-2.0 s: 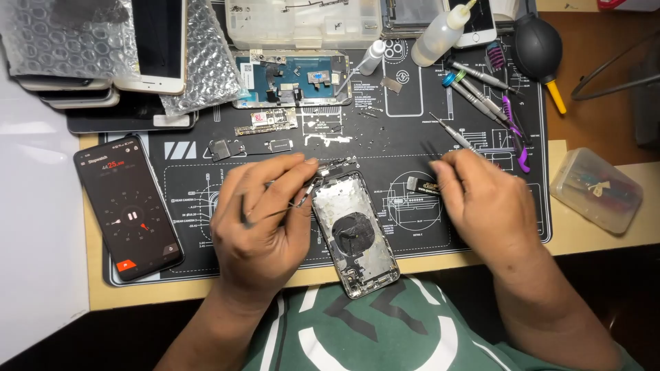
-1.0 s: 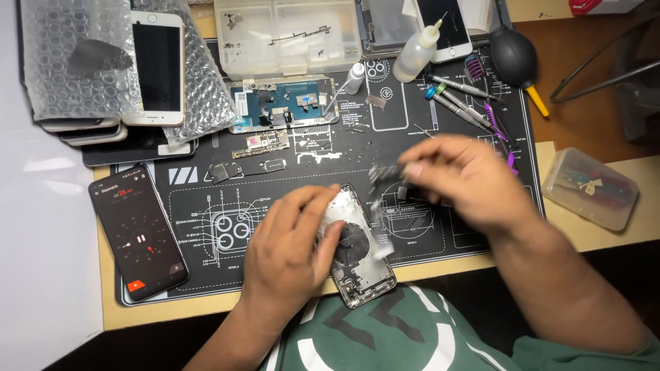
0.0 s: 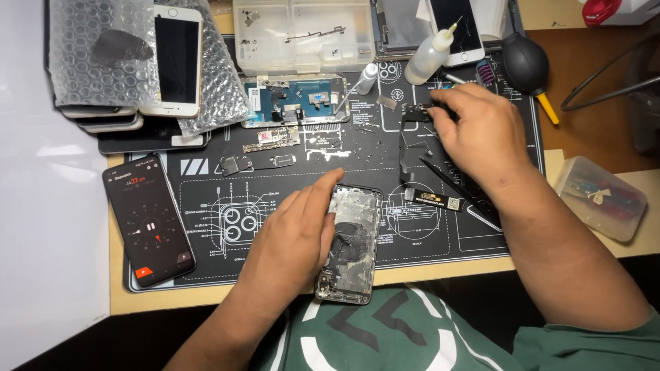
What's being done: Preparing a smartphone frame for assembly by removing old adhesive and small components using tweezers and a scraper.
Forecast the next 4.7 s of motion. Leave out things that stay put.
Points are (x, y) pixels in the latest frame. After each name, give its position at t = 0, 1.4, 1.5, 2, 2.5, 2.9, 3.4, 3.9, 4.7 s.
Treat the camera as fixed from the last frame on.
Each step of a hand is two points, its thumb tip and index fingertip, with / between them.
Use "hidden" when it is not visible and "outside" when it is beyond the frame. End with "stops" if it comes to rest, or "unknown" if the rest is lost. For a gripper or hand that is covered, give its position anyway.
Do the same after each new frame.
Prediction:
stripped smartphone frame: (349, 244) (328, 234) (330, 229) (336, 222) (330, 224) (330, 228) stops
silver precision screwdriver with red cap: (458, 154) (458, 154) (458, 154) (458, 154) (490, 141) (385, 232) (385, 220) (387, 220) (381, 219)
left hand: (328, 216)/(338, 173) (316, 275)/(312, 182) (308, 267)/(321, 183) (332, 255)/(331, 188) (332, 251)/(303, 169) (345, 249)/(279, 168) (349, 250)/(269, 178) (350, 252)/(274, 175) (348, 252)/(283, 173)
right hand: (433, 108)/(433, 94) (452, 185)/(457, 173) (452, 184)/(456, 176) (509, 137)/(506, 136) (492, 143)/(497, 143) (387, 234)/(386, 220) (390, 223)/(387, 211) (390, 217)/(384, 206) (383, 217)/(379, 207)

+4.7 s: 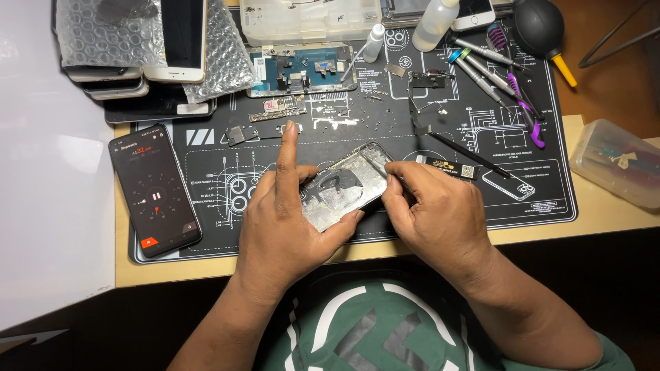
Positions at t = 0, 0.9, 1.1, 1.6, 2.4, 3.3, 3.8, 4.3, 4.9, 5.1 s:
stripped smartphone frame: (340, 189) (342, 190) (343, 189) (343, 191) (340, 191) (342, 188) (341, 189) (343, 190) (350, 203) (350, 203)
silver precision screwdriver with red cap: (392, 177) (376, 187) (374, 186) (367, 183) (367, 187) (367, 180) (372, 182) (376, 155) (386, 107) (384, 106)
left hand: (357, 215)/(289, 129) (357, 215)/(291, 131) (357, 216)/(293, 132) (359, 214)/(302, 140) (358, 214)/(301, 142) (358, 215)/(305, 145) (358, 214)/(304, 145) (358, 217)/(315, 147) (357, 235)/(337, 159) (355, 236)/(337, 160)
right hand: (394, 179)/(389, 169) (383, 186)/(378, 176) (380, 187)/(376, 178) (376, 189)/(381, 189) (363, 190)/(379, 190) (377, 183)/(386, 196) (373, 188)/(381, 187) (390, 174)/(383, 141) (411, 130)/(390, 102) (417, 123)/(383, 103)

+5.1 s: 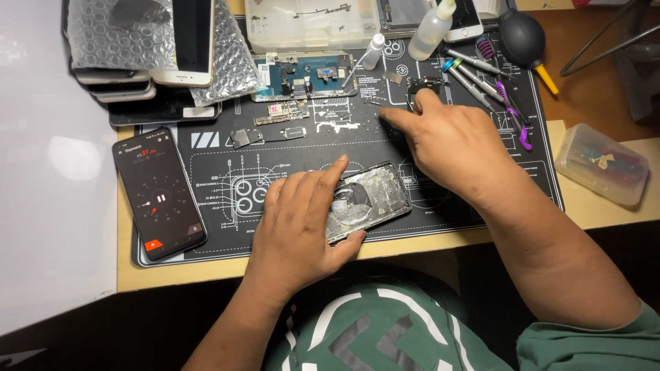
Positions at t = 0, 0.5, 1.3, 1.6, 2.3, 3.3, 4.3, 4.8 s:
silver precision screwdriver with red cap: (388, 109) (388, 139) (389, 186) (390, 189) (389, 191) (392, 190) (389, 104) (378, 108)
left hand: (361, 234)/(343, 161) (362, 233)/(343, 159) (363, 232)/(324, 149) stops
right hand: (416, 127)/(383, 108) (405, 130)/(373, 114) (397, 176)/(388, 167) (402, 187)/(382, 167) (391, 191)/(370, 167) (397, 197)/(375, 179) (396, 110)/(397, 98) (385, 116)/(380, 109)

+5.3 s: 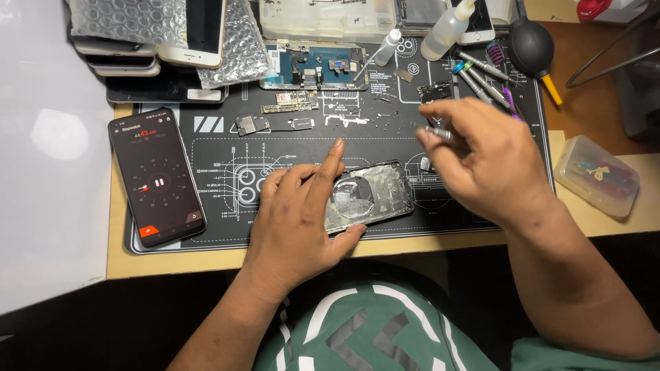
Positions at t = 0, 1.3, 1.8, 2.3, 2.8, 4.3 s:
silver precision screwdriver with red cap: (441, 134) (394, 190) (391, 195) (392, 188) (406, 188) (402, 189)
left hand: (363, 230)/(339, 145) (375, 225)/(316, 134) (362, 237)/(309, 137) (328, 243)/(281, 143) (331, 227)/(276, 145) (335, 247)/(295, 150)
right hand: (424, 136)/(422, 112) (399, 195)/(392, 182) (395, 200)/(393, 192) (395, 195)/(398, 190) (410, 194)/(416, 187) (406, 195)/(411, 188)

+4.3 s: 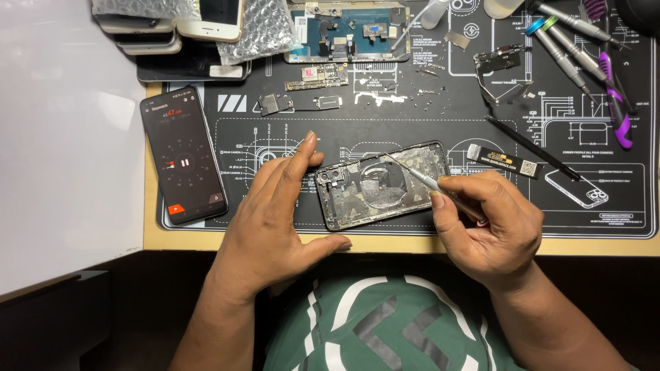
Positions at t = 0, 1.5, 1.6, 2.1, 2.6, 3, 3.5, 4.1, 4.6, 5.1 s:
stripped smartphone frame: (384, 185) (382, 184) (383, 183) (382, 176) (384, 175) (392, 165) stops
silver precision screwdriver with red cap: (433, 185) (429, 184) (431, 184) (441, 177) (512, 163) (506, 152) (505, 146) stops
left hand: (351, 243)/(308, 138) (347, 233)/(303, 143) (346, 227)/(302, 143) (360, 218)/(336, 122) (373, 213)/(348, 119) (374, 199)/(319, 104) (372, 197)/(315, 104) (374, 200)/(327, 108) (375, 202)/(320, 105) (374, 202)/(320, 104)
right hand: (437, 193)/(445, 185) (435, 192)/(442, 184) (436, 192)/(444, 184) (445, 186)/(451, 178) (522, 164)/(526, 160) (513, 160)/(515, 157) (517, 156)/(512, 150) (539, 159)/(510, 141) (532, 156)/(510, 140) (529, 156)/(509, 138)

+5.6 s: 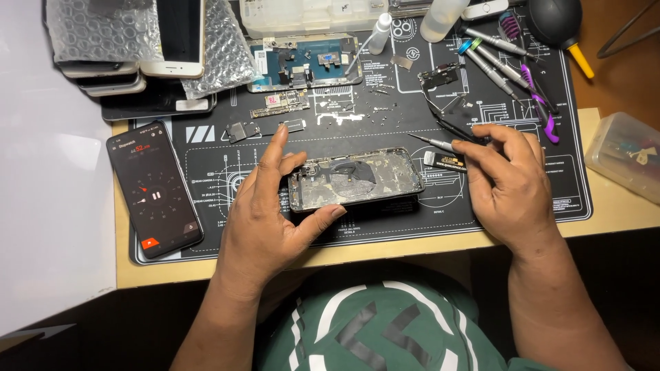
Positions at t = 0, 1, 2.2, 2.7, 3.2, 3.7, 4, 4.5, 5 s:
silver precision screwdriver with red cap: (451, 147) (456, 157) (466, 153) (465, 153) (464, 152) stops
left hand: (340, 214)/(281, 130) (345, 227)/(253, 126) (342, 228)/(278, 127) (341, 224)/(283, 126) (342, 223)/(304, 135) (332, 219)/(313, 151) (327, 218)/(313, 149) (331, 223)/(315, 142) (340, 216)/(301, 143)
right hand: (473, 159)/(456, 144) (464, 161)/(467, 156) (475, 159)/(478, 153) (472, 160)/(477, 152) (473, 161)/(477, 152) (472, 161)/(475, 152) (472, 160)/(477, 152) (470, 157)/(466, 139) (466, 178)/(467, 159)

